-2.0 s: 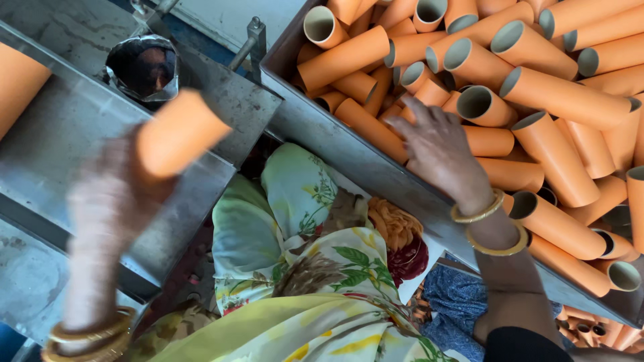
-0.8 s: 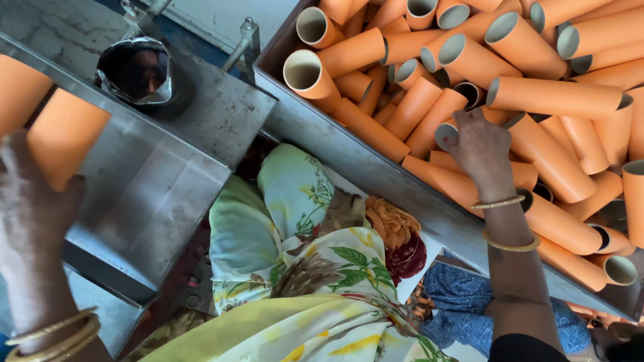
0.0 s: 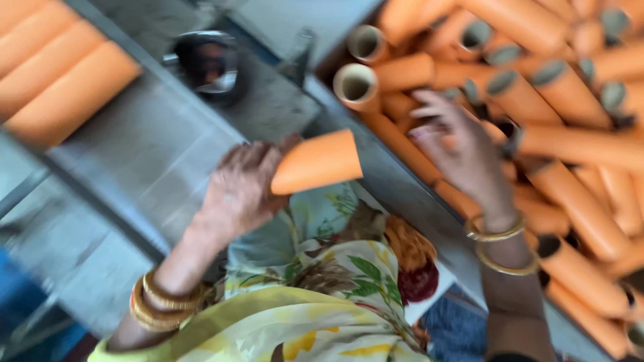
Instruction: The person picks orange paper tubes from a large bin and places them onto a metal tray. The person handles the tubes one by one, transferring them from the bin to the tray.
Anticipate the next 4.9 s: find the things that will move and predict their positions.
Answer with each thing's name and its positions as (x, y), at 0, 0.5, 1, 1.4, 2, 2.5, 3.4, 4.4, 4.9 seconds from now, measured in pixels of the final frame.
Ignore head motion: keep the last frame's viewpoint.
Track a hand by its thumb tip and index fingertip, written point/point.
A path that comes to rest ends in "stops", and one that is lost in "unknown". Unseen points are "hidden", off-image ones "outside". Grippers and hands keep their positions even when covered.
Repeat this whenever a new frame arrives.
orange paper tube: (314, 163) (114, 101) (58, 99) (31, 73) stops
orange paper tube: hidden (442, 132) (431, 70) (169, 121) (151, 94) (99, 121) (31, 93) stops
orange paper tube: hidden (462, 153) (428, 127) (191, 164) (175, 134) (154, 149) (108, 127) (35, 85) (35, 85)
orange paper tube: (358, 90) (358, 90) (358, 90) (358, 90) (369, 87) (427, 100) (170, 134) (66, 111) (66, 111)
orange paper tube: hidden hidden hidden hidden hidden (376, 86) (376, 86) (320, 110) (228, 124)
left hand: (285, 194)/(295, 133) (100, 134)/(75, 96) (119, 134)/(70, 102) (188, 178)/(141, 111) (172, 121)/(124, 87) (185, 167)/(116, 87) (204, 172)/(159, 109) (280, 181)/(262, 119) (238, 155)/(200, 103)
right hand: (427, 139)/(429, 106) (463, 134)/(476, 119) (520, 110)/(530, 91) (224, 135)/(224, 119) (375, 104)/(365, 79) (454, 118)/(465, 104) (262, 145)/(257, 100) (379, 136)/(380, 123) (405, 123)/(394, 91)

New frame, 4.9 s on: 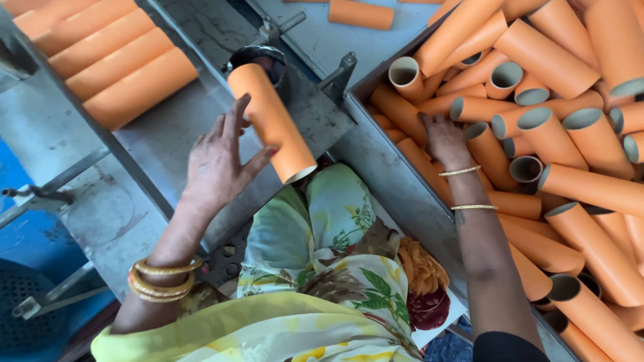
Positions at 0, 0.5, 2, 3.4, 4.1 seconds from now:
orange paper tube: (272, 123) (291, 113) (145, 61) hidden hidden
orange paper tube: (401, 113) (401, 114) (166, 82) hidden hidden
orange paper tube: (409, 79) (409, 79) (439, 87) (160, 69) (160, 69)
orange paper tube: hidden hidden hidden (600, 212) (212, 90)
left hand: (276, 152)/(249, 102) (300, 142)/(294, 109) (242, 137)/(230, 100) (312, 173)/(301, 110) (208, 137)/(190, 100)
right hand: (430, 143)/(422, 112) (437, 116)/(433, 107) (437, 104)/(439, 102) (600, 243)/(614, 232) (550, 119)/(590, 111)

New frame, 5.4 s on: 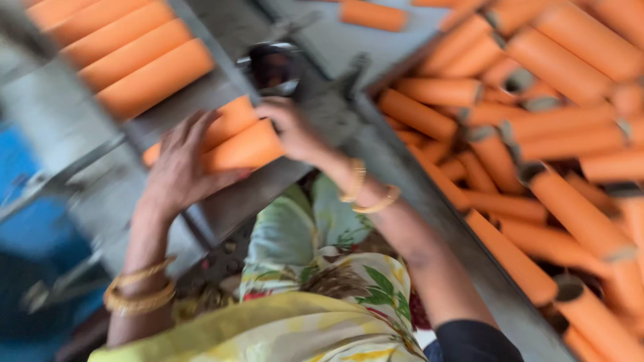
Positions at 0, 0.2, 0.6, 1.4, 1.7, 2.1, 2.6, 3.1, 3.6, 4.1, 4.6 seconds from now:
orange paper tube: (206, 129) (200, 133) (180, 99) (127, 58) stops
orange paper tube: (240, 149) (237, 150) (216, 120) (191, 101) (139, 75) stops
orange paper tube: hidden hidden (596, 37) (581, 28) (545, 24) (522, 24) (581, 39) (201, 109) (176, 84) (176, 86) (130, 85)
orange paper tube: hidden hidden (562, 61) (554, 62) (535, 61) (516, 67) (555, 77) (216, 137) (216, 129) (202, 120) (171, 97)
orange paper tube: hidden hidden hidden hidden hidden hidden hidden (461, 66) (461, 66) (458, 75) (390, 90)
left hand: (241, 173)/(211, 115) (241, 173)/(210, 112) (219, 144)/(184, 109) (218, 150)/(185, 119) (219, 150)/(184, 118) (216, 144)/(182, 117) (201, 138)/(165, 108) (214, 158)/(167, 103) (219, 159)/(180, 97) (231, 146)/(199, 68) (203, 102)/(156, 65)
right hand: (264, 130)/(254, 111) (289, 121)/(280, 99) (572, 73)/(607, 57) (607, 59)/(619, 60) (569, 61)/(582, 56) (531, 79)/(551, 71) (571, 82)/(613, 61) (247, 102)/(246, 86) (367, 52)/(388, 19) (487, 81)/(500, 58) (437, 107)/(442, 96)

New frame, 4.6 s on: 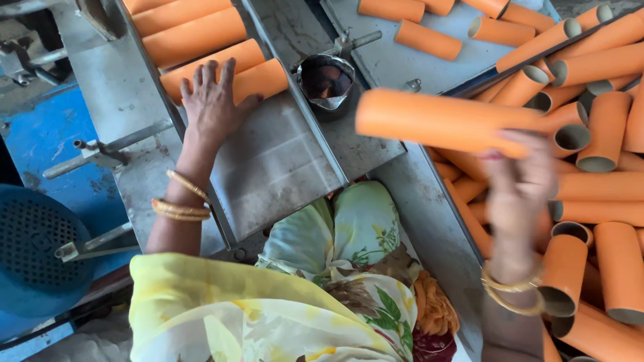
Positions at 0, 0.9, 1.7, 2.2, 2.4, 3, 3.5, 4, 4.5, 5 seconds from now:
orange paper tube: (211, 68) (255, 15) (255, 15) (255, 15) (255, 15) (255, 15) hidden hidden hidden hidden
orange paper tube: (241, 86) (256, 42) (256, 42) (256, 42) (256, 42) (256, 42) (256, 42) (256, 42) hidden hidden
orange paper tube: (448, 123) (234, 89) (209, 46) stops
orange paper tube: hidden (488, 132) (364, 139) (235, 86) (238, 91) (211, 54) stops
orange paper tube: (462, 151) (462, 151) (462, 151) (461, 146) (491, 134) (259, 101) (239, 93) (236, 96) (210, 79) (216, 64)
orange paper tube: hidden hidden hidden hidden hidden hidden hidden (526, 101) (592, 107) (270, 129)
orange paper tube: hidden hidden hidden hidden hidden hidden hidden (512, 122) (557, 138) (268, 179)
left hand: (262, 98)/(231, 56) (234, 115)/(227, 78) (326, 165)/(342, 108) (232, 115)/(218, 71) (280, 132)/(267, 77) (263, 127)/(257, 74) (237, 121)/(223, 74) (237, 122)/(219, 78) (243, 115)/(219, 79) (272, 157)/(246, 100)
right hand: (485, 149)/(493, 140) (501, 152)/(530, 145) (429, 166)/(444, 136) (478, 154)/(500, 137) (506, 143)/(513, 124) (456, 109)/(475, 81) (503, 94)/(555, 63) (505, 117)/(554, 84) (590, 127)/outside (293, 130)/(310, 98)

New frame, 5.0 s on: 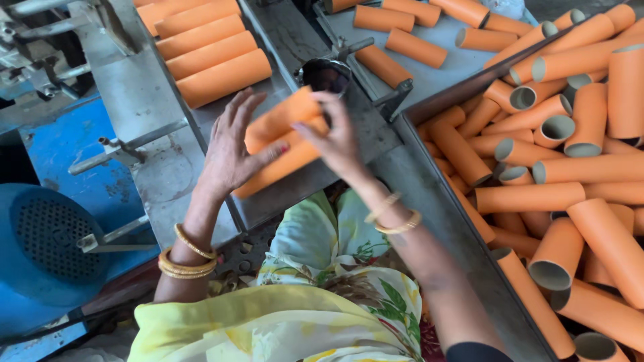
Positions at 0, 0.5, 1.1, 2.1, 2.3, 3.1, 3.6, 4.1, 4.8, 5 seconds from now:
orange paper tube: (282, 119) (243, 96) (253, 66) (253, 66) (253, 66) (253, 66) hidden hidden hidden hidden
orange paper tube: (285, 159) (271, 116) (268, 98) (349, 72) (349, 72) (349, 72) (349, 72) hidden hidden hidden
orange paper tube: hidden hidden (502, 118) (280, 112) (345, 61) stops
orange paper tube: hidden hidden hidden (529, 194) (574, 159) (278, 111) (368, 90) stops
orange paper tube: hidden hidden hidden hidden hidden (550, 220) (548, 185) (279, 118) (309, 75) (309, 75)
orange paper tube: hidden hidden hidden hidden hidden (617, 216) (617, 216) (604, 220) (597, 201) (464, 201)
left hand: (282, 149)/(257, 96) (266, 142)/(244, 93) (296, 150)/(281, 97) (268, 134)/(257, 91) (335, 175)/(334, 115) (243, 139)/(236, 104) (381, 221)/(419, 205) (252, 153)/(243, 115) (359, 203)/(375, 158) (391, 233)/(432, 200)
right hand: (300, 124)/(316, 93) (431, 132)/(442, 114) (486, 138)/(528, 117) (545, 183)/(552, 170) (540, 175)/(541, 162) (517, 256)/(561, 234) (463, 258)/(507, 213) (621, 261)/outside (579, 249)/(637, 232) (462, 252)/(499, 212)

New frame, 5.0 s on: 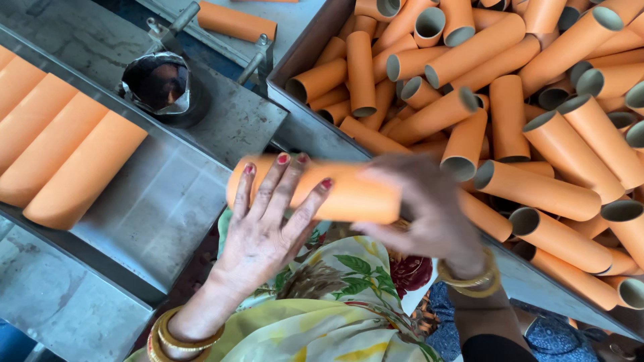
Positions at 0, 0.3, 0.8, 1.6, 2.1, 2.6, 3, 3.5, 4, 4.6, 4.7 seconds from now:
orange paper tube: (317, 191) (178, 187) (97, 161) (40, 150) stops
orange paper tube: hidden hidden (417, 140) (288, 198) (108, 163) outside stops
orange paper tube: (465, 144) (465, 144) (465, 144) (465, 144) (455, 143) (296, 203) (116, 161) (117, 156) (109, 162) (38, 176) (38, 176)
orange paper tube: hidden hidden hidden (425, 107) (425, 107) (425, 107) (432, 107) (435, 107) (431, 93) (287, 211) (241, 188)
orange paper tube: hidden hidden hidden hidden hidden hidden hidden hidden (487, 48) (309, 176) (287, 216)
left hand: (300, 223)/(314, 179) (201, 206)/(172, 147) (140, 190)/(95, 153) (275, 220)/(286, 167) (117, 191)/(62, 149) (266, 230)/(268, 169) (131, 206)/(83, 154) (125, 194)/(81, 165) (123, 191)/(78, 166) (266, 232)/(237, 176) (230, 224)/(196, 161)
right hand: (364, 217)/(376, 165) (391, 129)/(401, 89) (408, 138)/(418, 121) (382, 205)/(383, 153) (487, 144)/(478, 130) (347, 167)/(325, 157) (409, 102)/(404, 82) (438, 89)/(431, 83) (451, 77)/(442, 72) (355, 187)/(352, 187) (318, 201)/(315, 189)

